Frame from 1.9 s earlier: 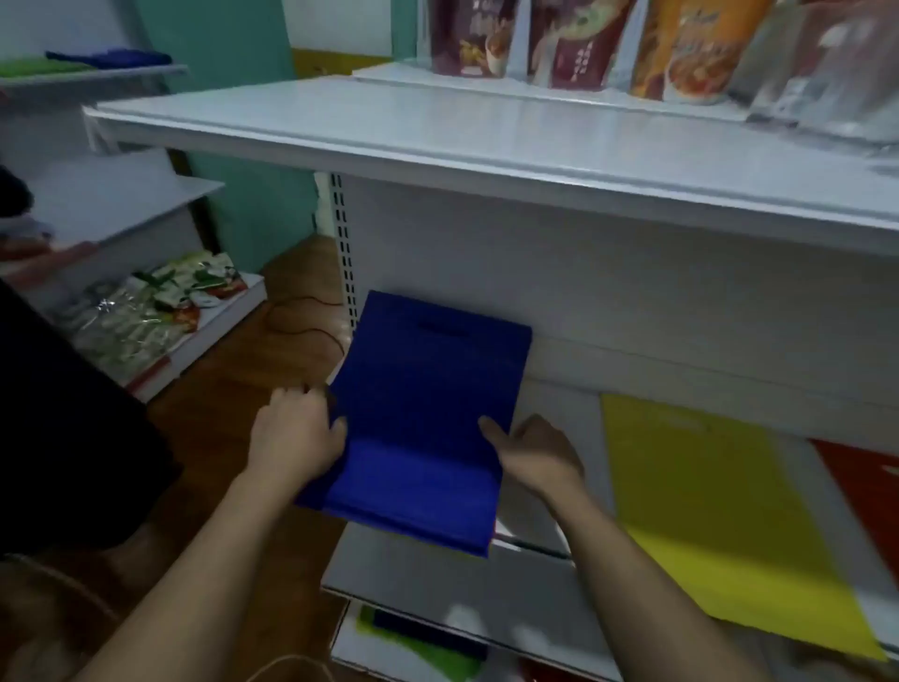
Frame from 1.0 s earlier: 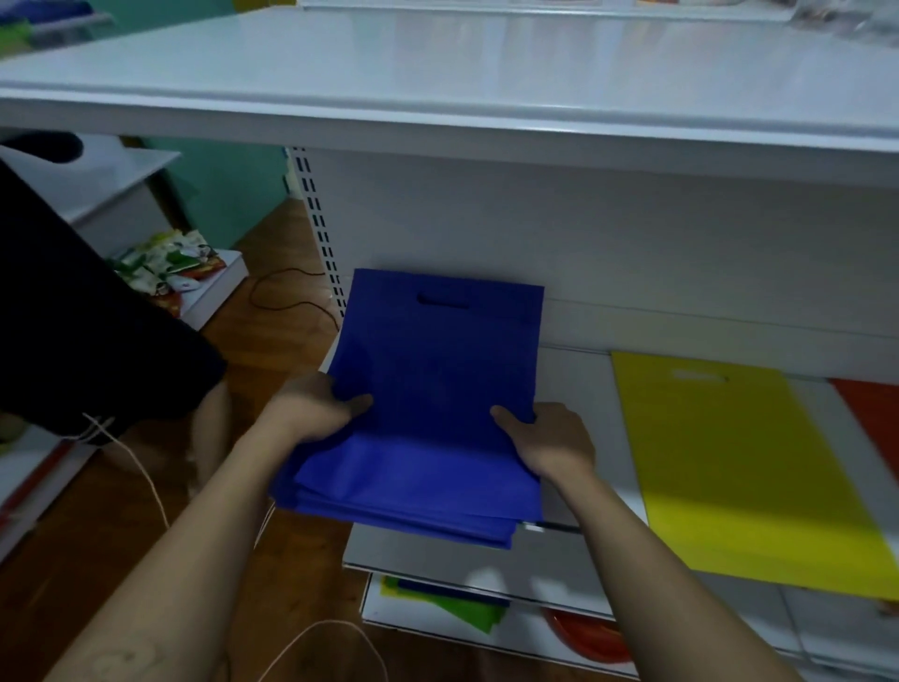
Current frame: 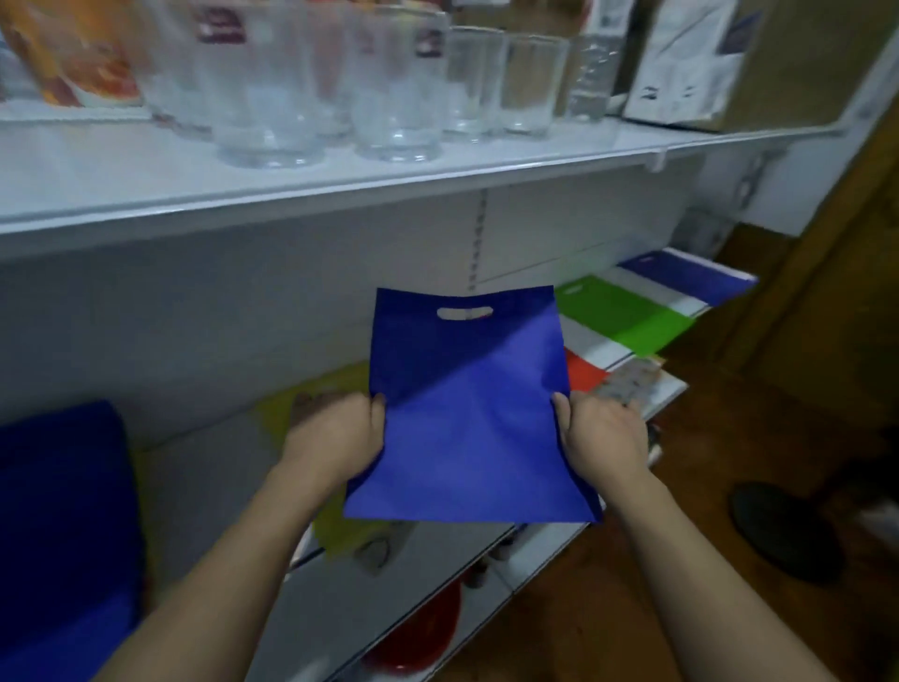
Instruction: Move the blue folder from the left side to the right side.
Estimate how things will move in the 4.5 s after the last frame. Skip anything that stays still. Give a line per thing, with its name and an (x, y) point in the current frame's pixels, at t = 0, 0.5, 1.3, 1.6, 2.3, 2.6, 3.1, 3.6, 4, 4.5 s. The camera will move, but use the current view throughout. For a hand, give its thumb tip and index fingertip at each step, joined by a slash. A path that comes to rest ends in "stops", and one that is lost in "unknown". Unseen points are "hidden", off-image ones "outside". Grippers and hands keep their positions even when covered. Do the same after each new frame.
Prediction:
blue bag-style folder with cut-out handle: (471, 408) (789, 413) (747, 290) (735, 268) (699, 267) (699, 268) (699, 270) (706, 268) (706, 268) hidden
left hand: (378, 392)/(357, 428) (693, 381)/(667, 403) (692, 279)/(677, 295) (687, 268)/(685, 281) (674, 277)/(651, 277) (683, 283)/(659, 273) (688, 283)/(664, 280) (687, 278)/(665, 286) (679, 307)/(658, 322) (690, 446)/(668, 469)
right hand: (556, 391)/(573, 416) (884, 420)/(877, 451) (801, 295)/(798, 315) (769, 263)/(775, 278) (701, 258)/(698, 256) (700, 263)/(695, 258) (703, 269)/(703, 270) (697, 266)/(690, 259) (679, 286)/(658, 282) (660, 383)/(619, 374)

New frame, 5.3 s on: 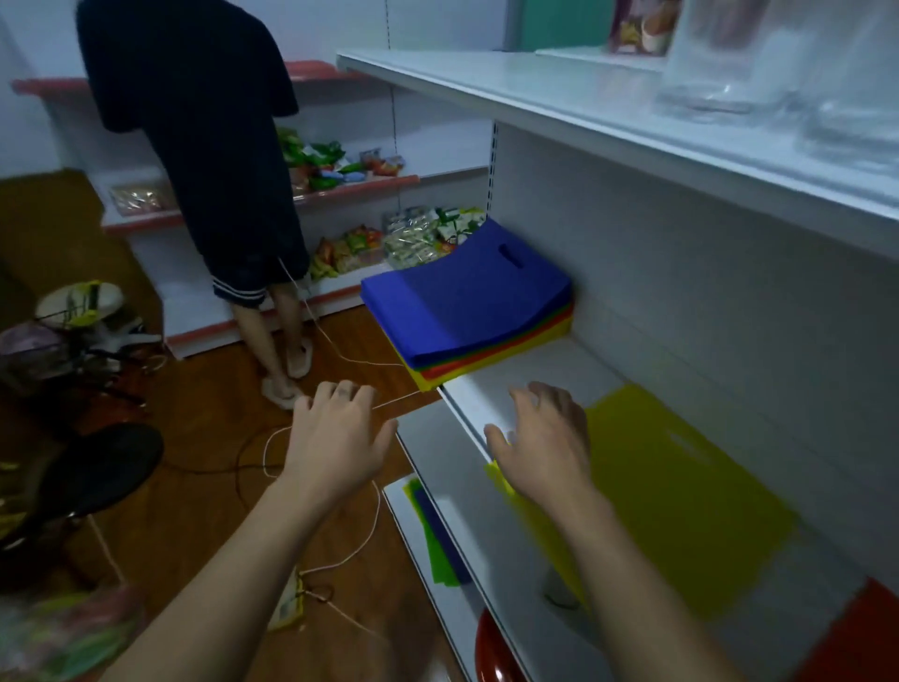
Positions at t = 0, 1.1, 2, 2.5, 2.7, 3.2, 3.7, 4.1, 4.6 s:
blue bag-style folder with cut-out handle: (471, 295) (463, 303) (476, 306) (481, 320) (479, 322) (537, 386) outside hidden hidden
left hand: (397, 413)/(377, 386) (421, 287)/(421, 279) (426, 275)/(420, 265) (439, 283)/(430, 278) (439, 270)/(425, 278) (478, 303)/(454, 312) outside unknown
right hand: (494, 427)/(517, 399) (461, 312)/(508, 314) (501, 333)/(526, 306) (492, 343)/(509, 341) (500, 340)/(504, 340) (581, 419)/(588, 441) unknown

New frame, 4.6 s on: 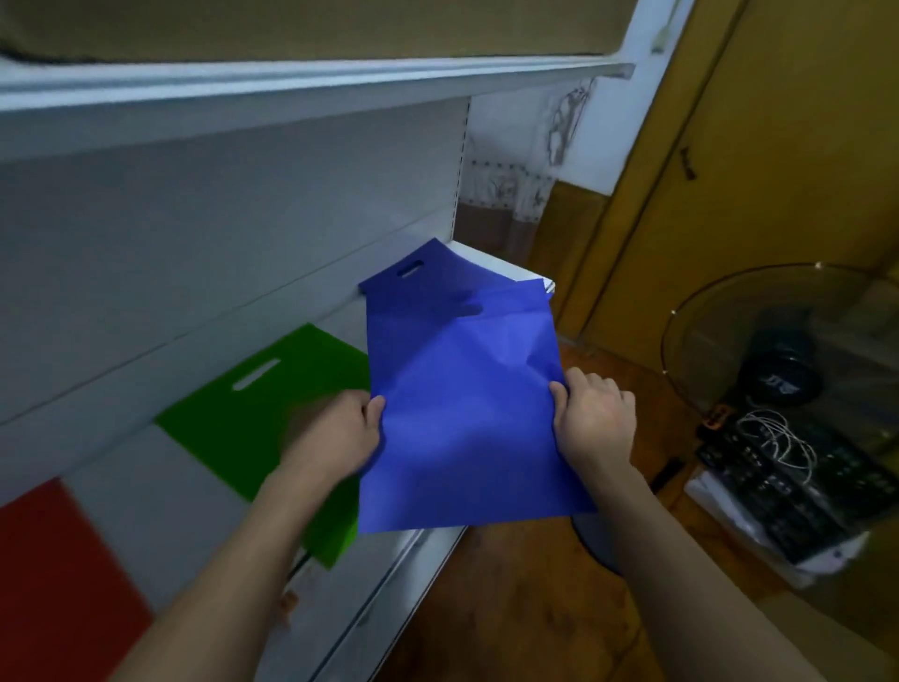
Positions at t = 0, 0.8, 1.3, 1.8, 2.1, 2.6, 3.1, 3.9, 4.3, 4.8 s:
blue bag-style folder with cut-out handle: (468, 408) (467, 301) (462, 308) (463, 305) (449, 301) stops
left hand: (382, 396)/(361, 429) (437, 309)/(430, 334) (430, 311)/(415, 326) (434, 307)/(421, 326) (417, 339)/(399, 362) outside unknown
right hand: (558, 380)/(567, 388) (492, 254)/(492, 260) (481, 266)/(484, 266) (480, 265)/(484, 262) (454, 284)/(444, 272) (329, 530)/(295, 493) outside unknown

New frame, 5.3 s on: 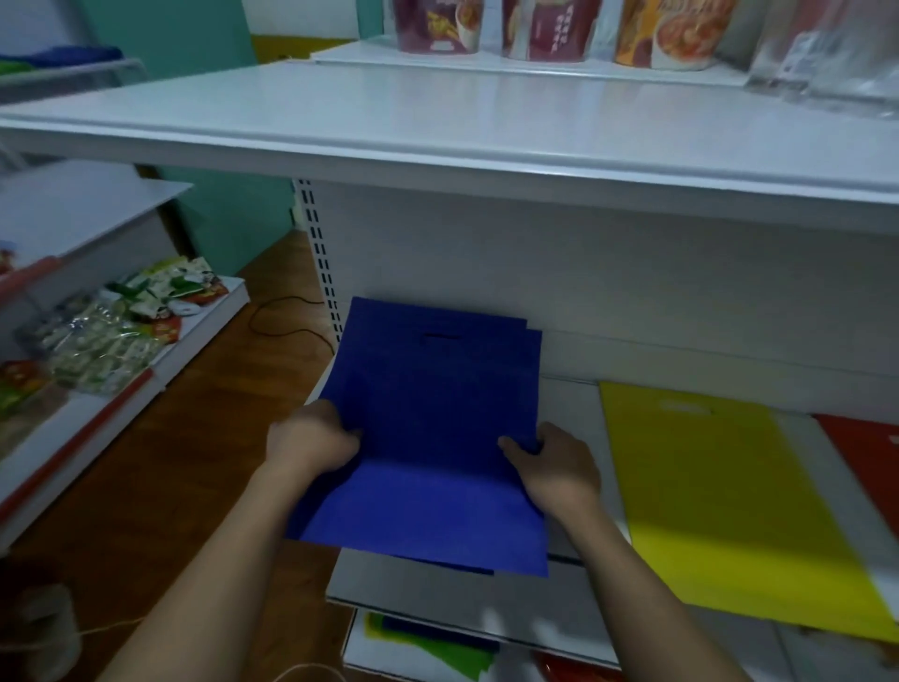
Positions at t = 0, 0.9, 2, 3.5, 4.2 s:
blue bag-style folder with cut-out handle: (433, 443) (616, 470) outside outside outside
left hand: (360, 426)/(340, 426) (500, 420)/(482, 449) outside outside outside
right hand: (504, 432)/(525, 456) (736, 473)/(752, 511) unknown

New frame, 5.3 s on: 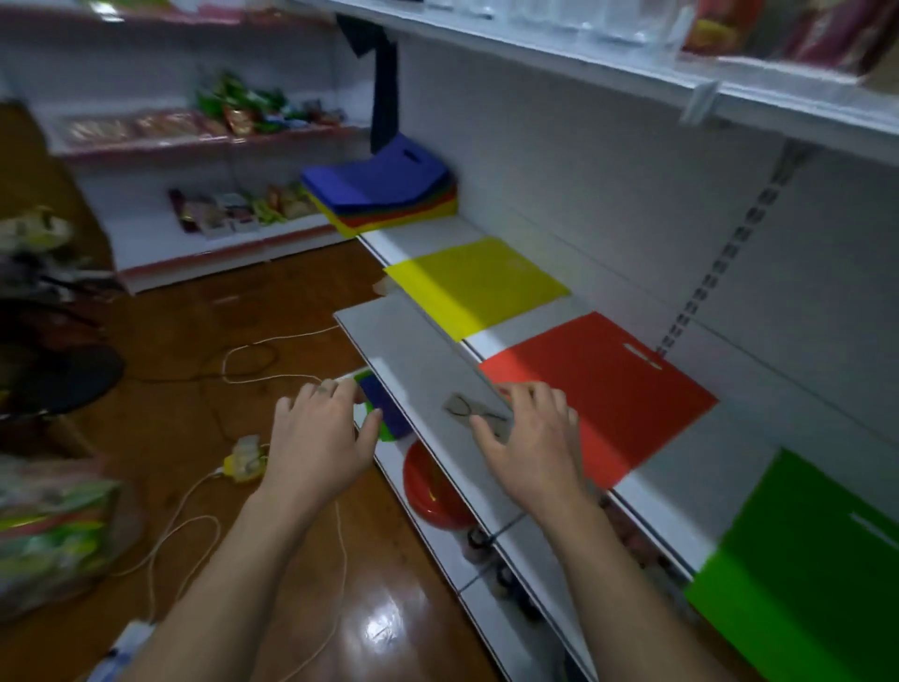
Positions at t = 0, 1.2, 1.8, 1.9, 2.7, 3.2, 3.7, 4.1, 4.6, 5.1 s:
blue bag-style folder with cut-out handle: (379, 179) (379, 179) (372, 183) (374, 185) (370, 190) (395, 208) (424, 358) (468, 560) outside outside
left hand: (380, 401)/(363, 393) (307, 186)/(303, 184) (337, 164)/(335, 164) (345, 166)/(339, 164) (358, 165)/(349, 174) (385, 180)/(367, 190) (445, 299)/(429, 305) (521, 451)/(506, 449) outside outside
right hand: (478, 418)/(500, 396) (365, 211)/(382, 215) (385, 194)/(389, 208) (390, 198)/(394, 212) (401, 197)/(395, 213) (431, 220)/(429, 243) (450, 431)/(425, 458) outside outside outside

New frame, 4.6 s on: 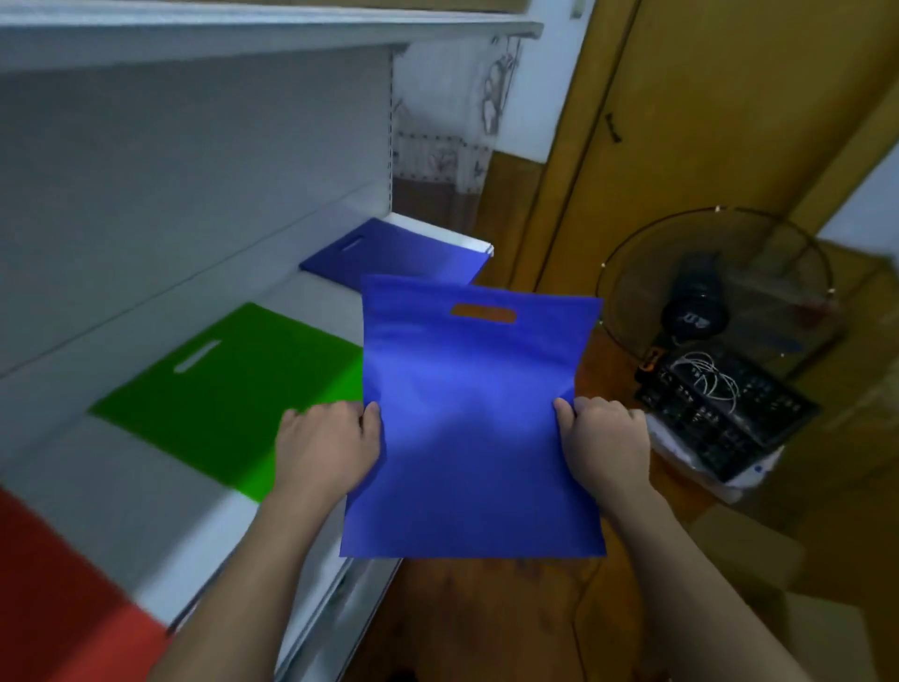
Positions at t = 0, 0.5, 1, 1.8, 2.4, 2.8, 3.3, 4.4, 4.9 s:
blue bag-style folder with cut-out handle: (472, 422) (439, 290) (415, 255) (419, 253) (420, 235) hidden hidden hidden hidden
left hand: (374, 400)/(355, 422) (369, 292)/(351, 316) (372, 273)/(369, 296) (371, 273)/(362, 296) (314, 355)/(295, 385) outside unknown
right hand: (559, 397)/(577, 432) (487, 263)/(505, 283) (420, 225)/(431, 235) (420, 231)/(423, 230) (339, 300)/(314, 296) (251, 530)/(198, 521) outside unknown

